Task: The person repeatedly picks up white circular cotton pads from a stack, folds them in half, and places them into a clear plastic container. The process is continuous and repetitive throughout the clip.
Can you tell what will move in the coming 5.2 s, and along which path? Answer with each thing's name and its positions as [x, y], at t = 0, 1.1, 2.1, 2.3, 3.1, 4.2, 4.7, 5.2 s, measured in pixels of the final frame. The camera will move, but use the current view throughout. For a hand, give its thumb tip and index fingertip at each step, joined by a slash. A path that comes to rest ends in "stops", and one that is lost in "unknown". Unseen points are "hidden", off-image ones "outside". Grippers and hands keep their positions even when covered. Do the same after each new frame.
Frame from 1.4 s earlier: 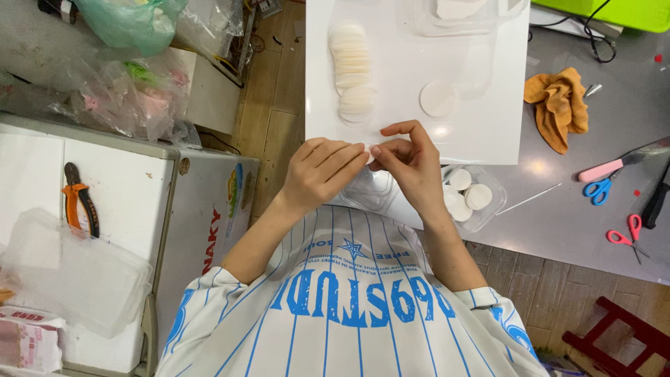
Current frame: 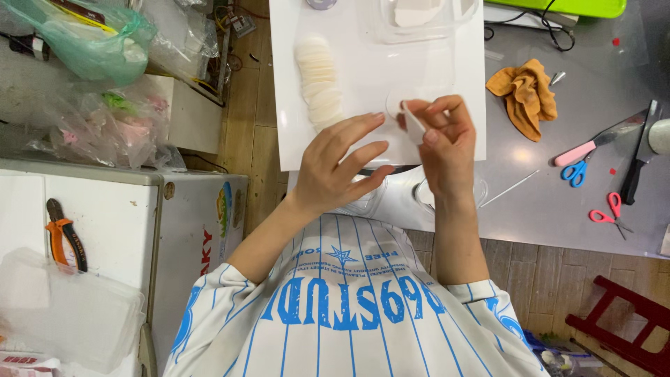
white round pad: [414, 124] [388, 148] [330, 172] [335, 173] [325, 120] [312, 116] stops
white round pad: [401, 101] [401, 101] [401, 101] [401, 101] [401, 101] [379, 158] [380, 158] [378, 175]
left hand: [391, 165]/[382, 145] [372, 152]/[361, 116] [330, 169]/[322, 163] [337, 170]/[318, 166] [328, 134]/[322, 131] [369, 183]/[363, 168] [377, 171]/[374, 160] [380, 194]/[367, 181]
right hand: [428, 133]/[434, 112] [385, 160]/[389, 154] [340, 177]/[342, 169] [350, 171]/[351, 169] [367, 125]/[367, 123] [376, 180]/[379, 153] [384, 161]/[385, 159] [387, 190]/[381, 168]

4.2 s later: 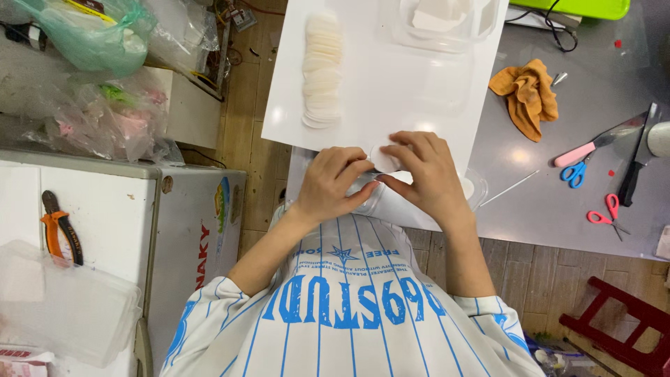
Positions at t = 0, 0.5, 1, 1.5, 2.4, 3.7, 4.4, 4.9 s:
white round pad: [385, 157] [386, 157] [384, 175] [382, 173] [376, 162] [354, 156] [347, 167] [352, 171]
left hand: [374, 182]/[368, 167] [382, 170]/[381, 159] [386, 193]/[375, 180] [381, 193]/[373, 177] [363, 166]/[353, 149] [360, 160]/[351, 149] [347, 161]/[329, 163] [349, 170]/[318, 165]
right hand: [381, 178]/[385, 152] [390, 160]/[391, 157] [393, 190]/[387, 167] [394, 191]/[390, 165] [375, 173]/[380, 168] [365, 160]/[371, 156] [353, 177]/[357, 165] [359, 175]/[365, 165]

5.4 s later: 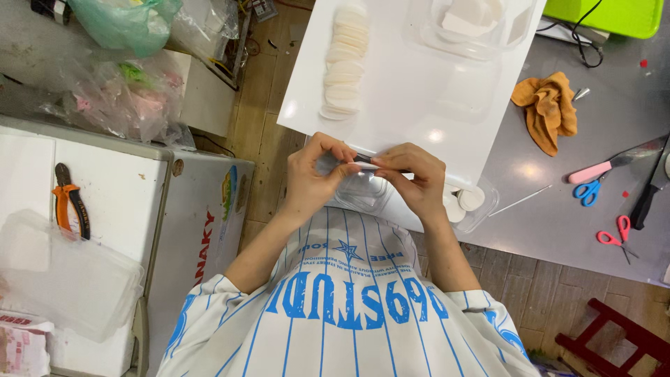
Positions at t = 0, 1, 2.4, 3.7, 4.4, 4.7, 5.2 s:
white square board: [410, 65] [405, 73] [412, 62] [421, 84] [409, 74] [412, 65] [412, 65]
white round pad: [364, 165] [357, 122] stops
white round pad: hidden hidden hidden [476, 192] [541, 189] [469, 185] [423, 179]
left hand: [359, 165]/[339, 158] [348, 123]/[332, 72] [381, 152]/[381, 89] [415, 208]/[432, 174] [415, 213]/[433, 180] [453, 217]/[456, 196] [418, 204]/[411, 185]
right hand: [375, 172]/[379, 161] [389, 102]/[389, 81] [487, 77]/[443, 44] [464, 195]/[486, 193] [527, 194]/[560, 190] [475, 201]/[490, 164] [437, 193]/[437, 158]

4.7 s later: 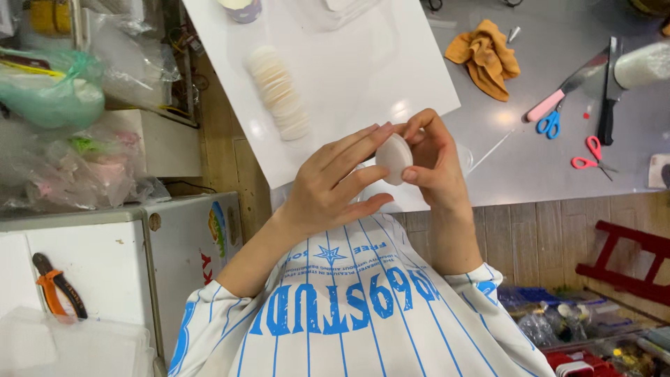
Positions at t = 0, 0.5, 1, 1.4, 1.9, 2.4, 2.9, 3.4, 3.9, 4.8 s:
white round pad: [393, 159] [301, 185] [262, 174] [300, 193] [299, 196] [281, 170] [265, 186] [252, 180] [277, 186] [253, 149]
white round pad: hidden hidden [340, 110] [320, 111] stops
left hand: [388, 193]/[377, 173] [350, 192]/[331, 176] [329, 177]/[317, 156] [350, 203]/[331, 191] [346, 199]/[332, 189] [316, 164]/[302, 149] [323, 181]/[315, 135] [304, 161]/[290, 158] [310, 184]/[292, 178] [301, 154]/[296, 151]
right hand: [402, 172]/[412, 133] [366, 175]/[362, 141] [348, 138]/[363, 115] [364, 189]/[351, 166] [366, 192]/[348, 162] [337, 171]/[335, 156] [325, 177]/[333, 173] [318, 167]/[320, 161] [327, 179]/[329, 175] [322, 129]/[328, 121]

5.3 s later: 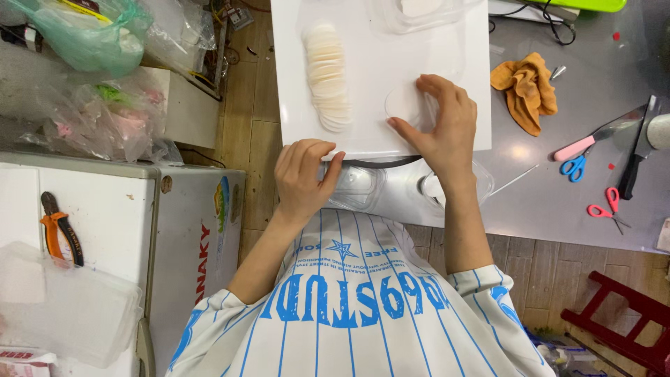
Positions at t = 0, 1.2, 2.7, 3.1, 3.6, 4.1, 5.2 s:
white round pad: [410, 103] [393, 142] [370, 137] [350, 151] [331, 161] [332, 157] [326, 118]
left hand: [342, 151]/[330, 148] [398, 151]/[387, 149] [359, 140]/[350, 128] [354, 153]/[362, 122] [331, 163]/[333, 150] [331, 156]/[303, 155] [328, 125]/[323, 122]
right hand: [390, 124]/[424, 80] [401, 153]/[404, 131] [370, 145]/[372, 142] [358, 157]/[362, 152] [344, 161]/[349, 157] [347, 156]/[350, 152] [378, 138]/[414, 91]

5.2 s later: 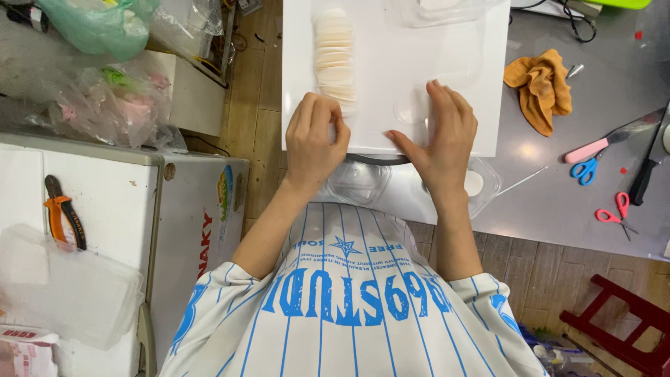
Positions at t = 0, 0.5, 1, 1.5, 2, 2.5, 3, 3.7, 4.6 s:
white square board: [394, 58] [394, 58] [394, 58] [412, 68] [410, 64] [402, 60] stops
white round pad: [411, 107] [389, 144] [410, 132] [410, 132] [410, 132] [410, 132] hidden hidden hidden
small stack of white round pads: hidden hidden hidden [484, 184] [479, 180] [546, 151] [430, 131] [438, 131] [438, 131]
white round pad: hidden hidden hidden hidden hidden hidden hidden [452, 136] [405, 165]
left hand: [339, 118]/[335, 115] [358, 173]/[359, 170] [405, 147]/[407, 147] [422, 151]/[424, 146] [424, 150]/[426, 146] [406, 174]/[402, 166] [387, 198]/[384, 192] [405, 185]/[394, 178] [411, 181]/[406, 168]
right hand: [390, 134]/[431, 87] [381, 162]/[393, 136] [508, 168]/[507, 147] [468, 187]/[491, 186] [466, 184]/[488, 178] [516, 163]/[553, 150] [419, 150]/[437, 119] [442, 157]/[470, 128] [421, 176]/[414, 152]

